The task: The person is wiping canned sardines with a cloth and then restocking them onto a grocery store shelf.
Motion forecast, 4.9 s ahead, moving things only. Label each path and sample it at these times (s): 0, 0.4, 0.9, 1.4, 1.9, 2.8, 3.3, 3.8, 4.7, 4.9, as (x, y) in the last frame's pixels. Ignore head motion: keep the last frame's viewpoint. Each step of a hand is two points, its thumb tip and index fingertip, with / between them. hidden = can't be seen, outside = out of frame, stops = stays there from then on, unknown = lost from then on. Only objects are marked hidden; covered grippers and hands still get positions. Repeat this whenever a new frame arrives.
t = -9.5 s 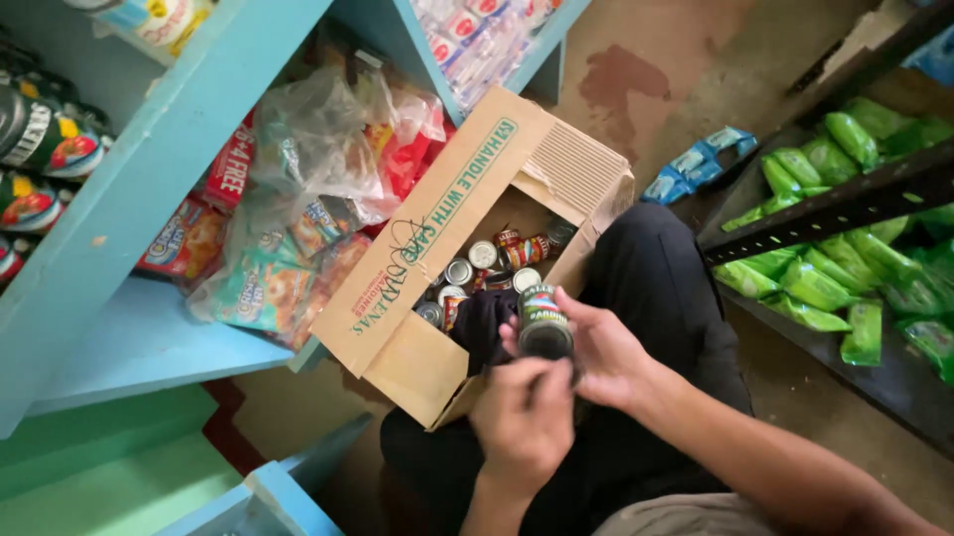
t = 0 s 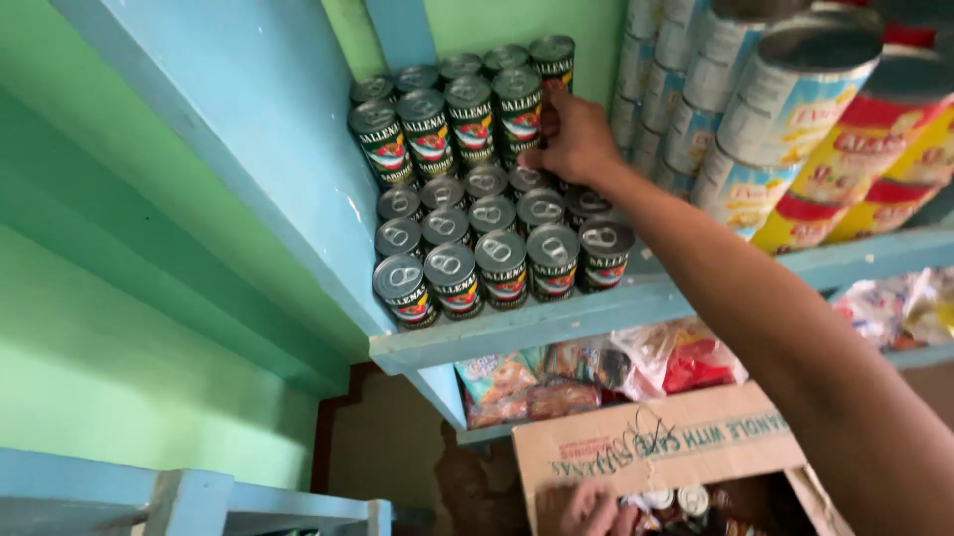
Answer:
green sardine can: hidden hidden hidden hidden hidden hidden hidden hidden outside (692, 508)
dark cloth: hidden hidden hidden hidden hidden (638, 535) (627, 509) (590, 508) (708, 446) (694, 452)
left hand: (619, 484)/(614, 480) (485, 104)/(464, 56) (479, 114)/(459, 94) (484, 117)/(458, 95) (489, 90)/(457, 63) (579, 514)/(566, 492) (555, 533)/(557, 535) outside/(534, 535) (747, 486)/(731, 511) (754, 521)/outside
right hand: (529, 164)/(536, 115) (533, 162)/(537, 118) (535, 158)/(540, 119) (535, 159)/(539, 120) (535, 170)/(550, 137) (709, 510)/(713, 492) (696, 389)/(668, 391) (623, 402)/(628, 392) (720, 458)/(687, 463) (711, 453)/(681, 465)

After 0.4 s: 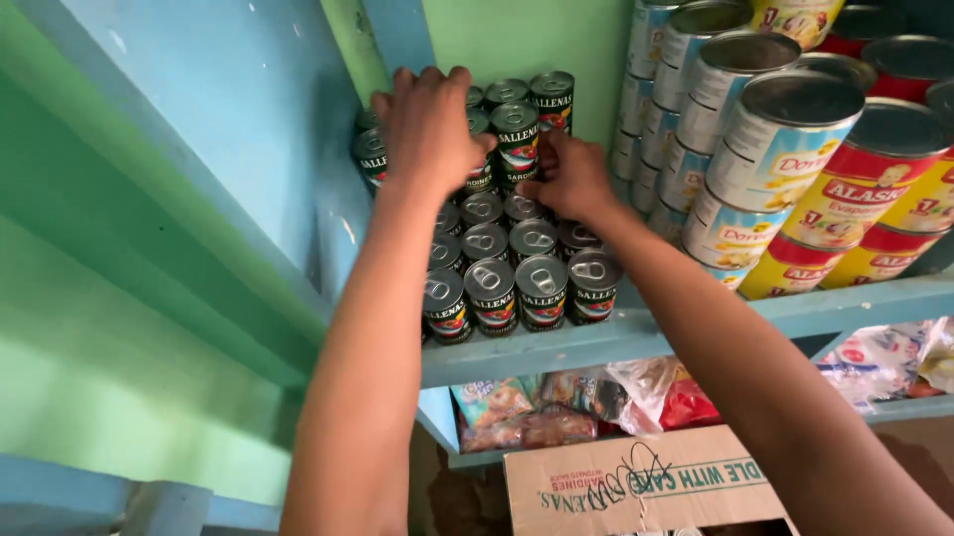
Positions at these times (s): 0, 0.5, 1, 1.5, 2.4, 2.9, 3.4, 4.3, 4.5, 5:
dark cloth: hidden hidden hidden hidden outside outside outside (698, 496) (684, 502) (630, 518)
left hand: (481, 142)/(461, 97) (478, 150)/(459, 131) (482, 152)/(457, 131) (484, 131)/(452, 106) outside/(555, 532) outside outside outside outside (578, 445)/(574, 466)
right hand: (530, 197)/(536, 154) (532, 193)/(538, 155) (533, 193)/(538, 156) (531, 205)/(547, 173) outside (699, 427)/(671, 427) (622, 437)/(628, 427) (715, 507)/(680, 510) (706, 502)/(674, 512) (709, 515)/(667, 534)

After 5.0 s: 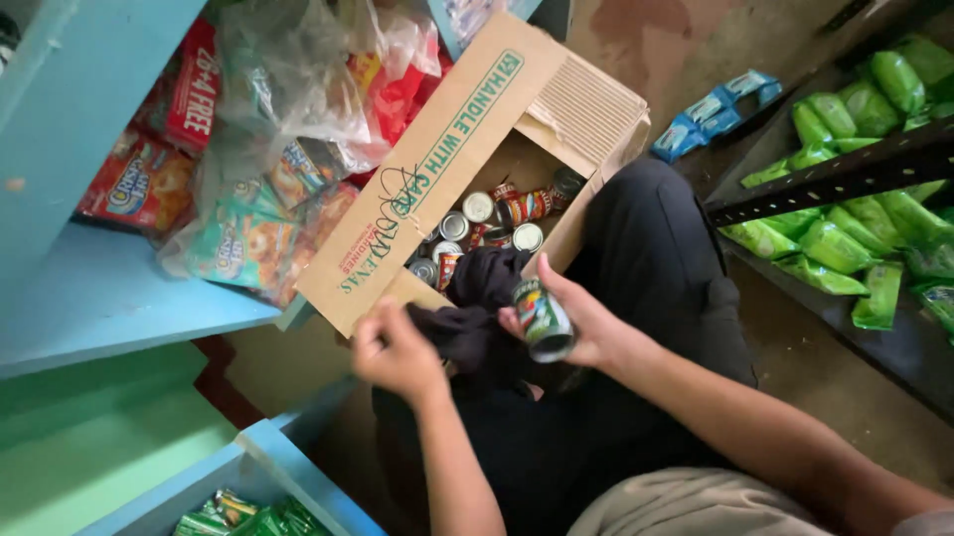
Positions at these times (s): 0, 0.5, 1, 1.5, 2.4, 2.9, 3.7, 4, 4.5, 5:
green sardine can: (543, 320) (517, 314) (543, 339) (544, 337) (540, 291) (539, 323) (536, 307) (545, 317) (542, 341) (543, 337)
dark cloth: (477, 313) (480, 279) (482, 292) (477, 277) (480, 296) (469, 294) (465, 288) (464, 299) (471, 287) (472, 283)
left hand: (389, 296)/(400, 315) (545, 325)/(535, 348) (411, 287)/(434, 333) (515, 294)/(510, 321) (460, 302)/(474, 350) (535, 318)/(541, 355) (529, 305)/(539, 353) (530, 304)/(539, 352) (460, 297)/(462, 320) (488, 302)/(497, 343)
right hand: (543, 250)/(526, 291) (527, 279)/(503, 286) (537, 288)/(496, 302) (530, 300)/(504, 285) (551, 253)/(518, 248) (527, 289)/(504, 300) (545, 278)/(520, 280) (542, 292)/(510, 285) (536, 313)/(506, 299) (532, 298)/(503, 299)

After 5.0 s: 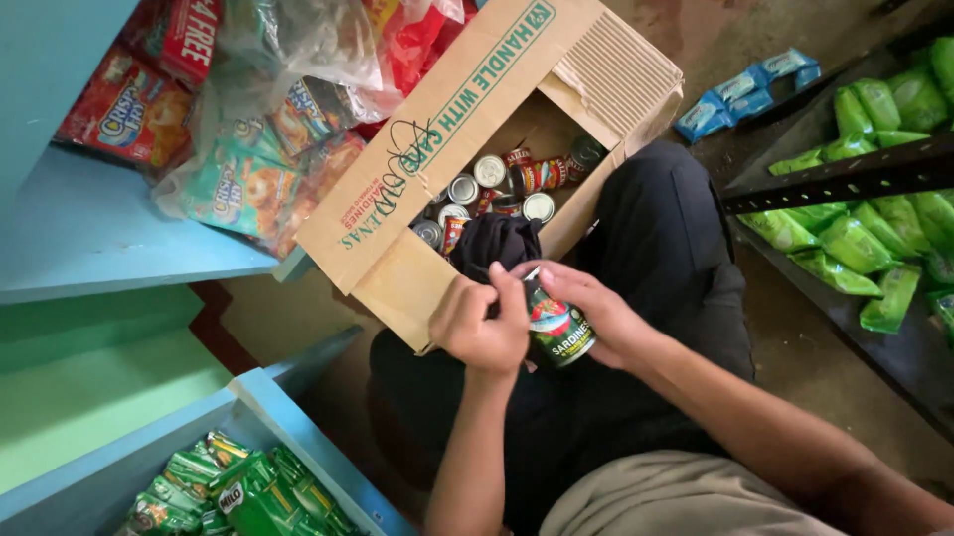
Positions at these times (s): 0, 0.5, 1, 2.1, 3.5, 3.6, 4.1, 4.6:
green sardine can: (555, 319) (558, 313) (540, 303) (548, 294) (597, 333) (596, 330) (615, 330) (594, 334)
dark cloth: (495, 253) (488, 269) (487, 262) (486, 267) (517, 275) (519, 278) (467, 310) (462, 292)
left hand: (510, 275)/(512, 318) (566, 321)/(558, 350) (550, 300)/(553, 344) (504, 305)/(522, 358) (567, 363)/(596, 315) (564, 365)/(585, 318) (339, 365)/(350, 323) (402, 388)/(392, 359)
right hand: (550, 278)/(518, 275) (552, 274)/(518, 291) (551, 272)/(517, 275) (569, 254)/(529, 273) (577, 357)/(576, 305) (578, 348)/(577, 308) (593, 360)/(596, 303) (581, 362)/(579, 309)

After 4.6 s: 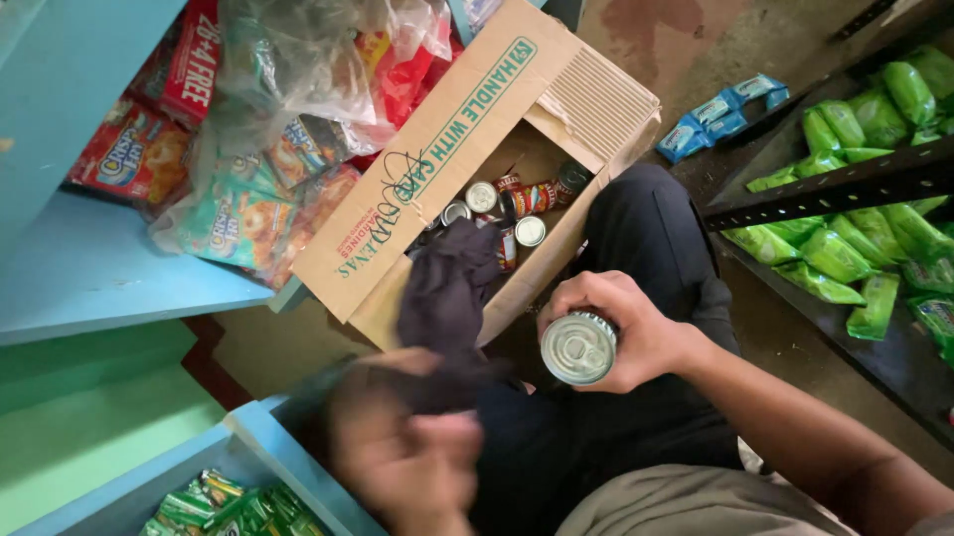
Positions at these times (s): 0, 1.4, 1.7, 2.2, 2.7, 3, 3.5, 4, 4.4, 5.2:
green sardine can: (580, 345) (586, 345) (581, 342) (576, 340) (559, 328) (549, 288) (546, 307) (557, 270) (552, 285) (571, 297)
dark cloth: (443, 316) (493, 292) (495, 292) (493, 295) (492, 281) (486, 288) (494, 269) (488, 305) (478, 279) (483, 308)
left hand: (390, 421)/(377, 392) (570, 370)/(583, 343) (570, 372)/(585, 353) (559, 367)/(556, 339) (508, 328)/(505, 313) (487, 346)/(480, 330) (543, 316)/(557, 309) (449, 313)/(439, 303) (542, 313)/(539, 312) (429, 293)/(420, 286)
right hand: (570, 374)/(562, 322) (569, 357)/(560, 320) (567, 361)/(558, 323) (569, 358)/(554, 321) (558, 360)/(546, 299) (559, 244)/(521, 272) (543, 263)/(534, 286) (583, 226)/(545, 239) (572, 235)/(533, 261) (568, 238)/(541, 278)

